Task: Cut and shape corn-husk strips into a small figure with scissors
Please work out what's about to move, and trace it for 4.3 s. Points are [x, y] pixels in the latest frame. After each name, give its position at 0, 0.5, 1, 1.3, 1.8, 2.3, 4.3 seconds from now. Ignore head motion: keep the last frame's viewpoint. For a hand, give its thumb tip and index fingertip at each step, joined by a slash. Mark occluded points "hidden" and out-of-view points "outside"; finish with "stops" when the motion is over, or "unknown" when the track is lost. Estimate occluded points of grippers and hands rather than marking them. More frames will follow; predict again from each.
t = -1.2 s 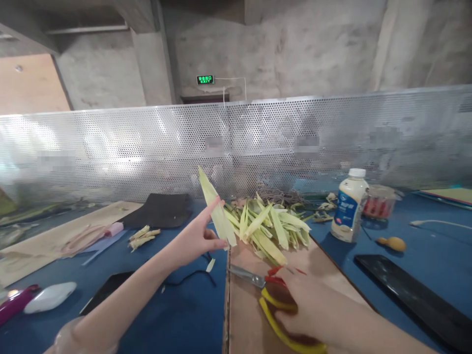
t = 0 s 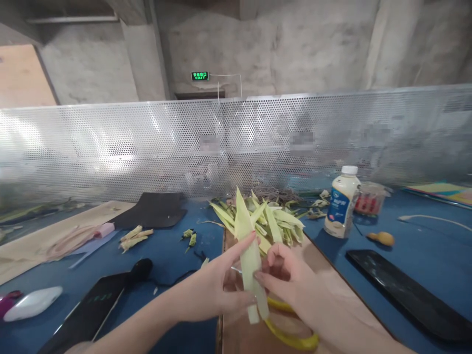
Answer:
bunch of pale green corn-husk strips: [249, 256] [256, 254] [255, 249] [253, 245] [251, 245] [248, 247] [253, 278]
left hand: [258, 304]/[254, 236] [257, 284]/[251, 231] [256, 280]/[249, 235] [253, 277]/[248, 234] [243, 277]/[250, 236] [233, 282]/[247, 241] [253, 265]/[254, 275]
right hand: [258, 275]/[271, 270] [261, 267]/[267, 263] [261, 268]/[256, 239] [260, 268]/[254, 236] [262, 272]/[252, 240] [265, 276]/[252, 244] [249, 275]/[250, 278]

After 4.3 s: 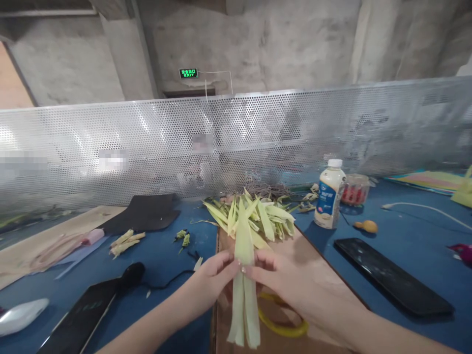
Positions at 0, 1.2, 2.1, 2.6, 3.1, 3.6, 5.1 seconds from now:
bunch of pale green corn-husk strips: [244, 273] [241, 247] [217, 256] [221, 265] [207, 249] [201, 262] [185, 260]
left hand: [243, 260]/[245, 270] [210, 253]/[205, 262] [212, 231]/[218, 245] [225, 255]/[231, 249] [215, 249]/[218, 251] [203, 234]/[212, 232] [191, 222]/[195, 245]
right hand: [240, 271]/[241, 273] [274, 248]/[278, 252] [216, 244]/[221, 250] unknown

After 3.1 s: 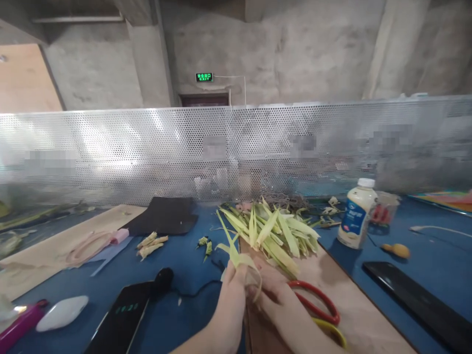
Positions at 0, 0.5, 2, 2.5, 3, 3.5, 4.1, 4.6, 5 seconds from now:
bunch of pale green corn-husk strips: [240, 264] [237, 276] [223, 274] [227, 278] [223, 277] [225, 271] [225, 276] [224, 273] [227, 273]
left hand: [249, 264]/[250, 265] [238, 248]/[242, 246] [237, 240]/[240, 264] [239, 241]/[242, 261] [230, 232]/[233, 249] [236, 234]/[235, 253] [249, 254]/[244, 268] [242, 246]/[241, 256] [242, 240]/[244, 235]
right hand: [244, 287]/[239, 292] [235, 290]/[235, 309] [221, 330]/[230, 322] [224, 326]/[229, 323] [227, 321]/[233, 312] [217, 319]/[224, 309] [224, 340]/[225, 329] [220, 325]/[222, 325] [221, 322]/[225, 322]

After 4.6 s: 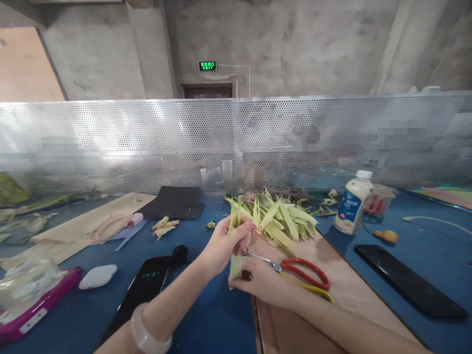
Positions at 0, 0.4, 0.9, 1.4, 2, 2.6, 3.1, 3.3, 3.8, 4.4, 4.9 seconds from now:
bunch of pale green corn-husk strips: [235, 246] [237, 247] [235, 245] [239, 241] [248, 250] [250, 246] [247, 242] [244, 237] [237, 234] [236, 233] [240, 230]
left hand: [252, 222]/[251, 230] [251, 220]/[252, 216] [248, 221]/[252, 227] [257, 231]/[260, 237] [260, 233]/[268, 251] [258, 233]/[262, 246] [250, 229]/[251, 239] [250, 231]/[251, 242] [241, 225]/[244, 234] [239, 225]/[244, 236] [246, 227]/[247, 236]
right hand: [231, 286]/[232, 287] [232, 284]/[235, 286] [230, 287]/[239, 286] [235, 279]/[243, 282] [244, 271]/[245, 272] [245, 267]/[245, 272] [247, 261]/[241, 274] [247, 260]/[242, 273] [245, 262]/[241, 277] [247, 260]/[243, 278] [246, 255]/[243, 279]

